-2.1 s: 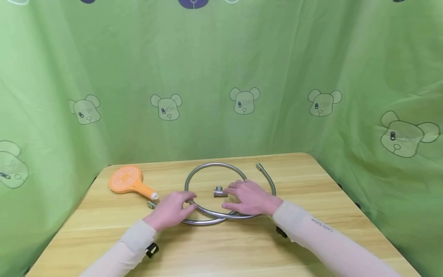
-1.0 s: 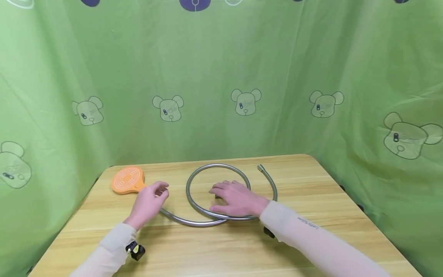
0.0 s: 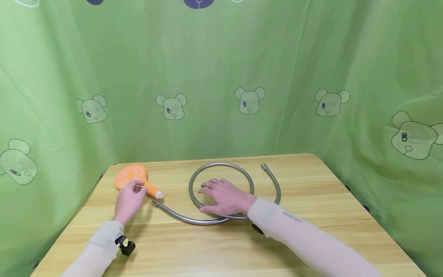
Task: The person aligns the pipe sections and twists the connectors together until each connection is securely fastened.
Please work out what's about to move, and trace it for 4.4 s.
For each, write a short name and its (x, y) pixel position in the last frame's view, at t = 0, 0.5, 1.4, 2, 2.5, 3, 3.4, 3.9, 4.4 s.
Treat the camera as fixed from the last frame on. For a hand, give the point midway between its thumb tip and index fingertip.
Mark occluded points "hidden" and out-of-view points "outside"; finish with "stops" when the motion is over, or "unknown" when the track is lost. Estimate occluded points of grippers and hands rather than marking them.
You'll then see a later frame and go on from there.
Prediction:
right hand: (210, 199) (205, 199) (194, 205) (189, 210) (189, 212) stops

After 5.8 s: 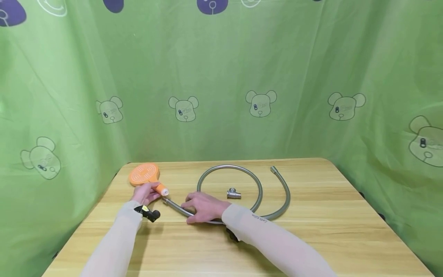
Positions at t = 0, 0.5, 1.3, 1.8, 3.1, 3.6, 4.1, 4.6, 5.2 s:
orange shower head: (147, 178) (143, 176) (140, 174) stops
left hand: (171, 183) (167, 182) (167, 181) (165, 180) (165, 178) stops
right hand: (195, 213) (195, 212) (194, 213) (193, 211) (189, 198) (188, 194) (184, 190) (184, 191) (181, 186)

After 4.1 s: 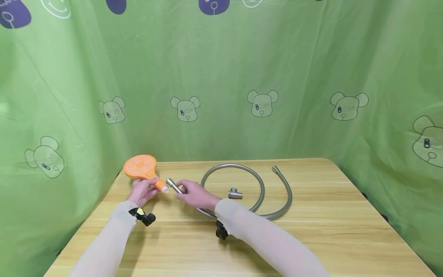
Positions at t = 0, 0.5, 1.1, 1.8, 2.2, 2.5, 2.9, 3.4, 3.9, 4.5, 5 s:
orange shower head: (144, 171) (143, 171) (142, 171) (142, 169) (140, 169) (138, 168) (133, 166) (131, 161) (132, 155) (132, 151) (131, 148)
left hand: (168, 177) (167, 177) (166, 176) (166, 174) (164, 174) (163, 173) (159, 171) (155, 168) (155, 164) (156, 161) (156, 159)

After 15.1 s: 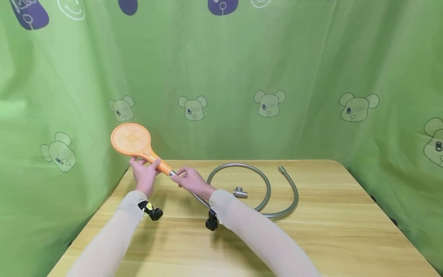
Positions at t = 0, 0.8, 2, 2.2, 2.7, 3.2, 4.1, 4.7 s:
orange shower head: (138, 145) (137, 144) (138, 145) (137, 145) (138, 144) (140, 147) (143, 152) (145, 157)
left hand: (162, 156) (162, 155) (163, 155) (162, 155) (163, 154) (164, 157) (165, 161) (166, 165)
right hand: (186, 176) (186, 175) (186, 177) (186, 177) (187, 177) (186, 180) (191, 182) (200, 183)

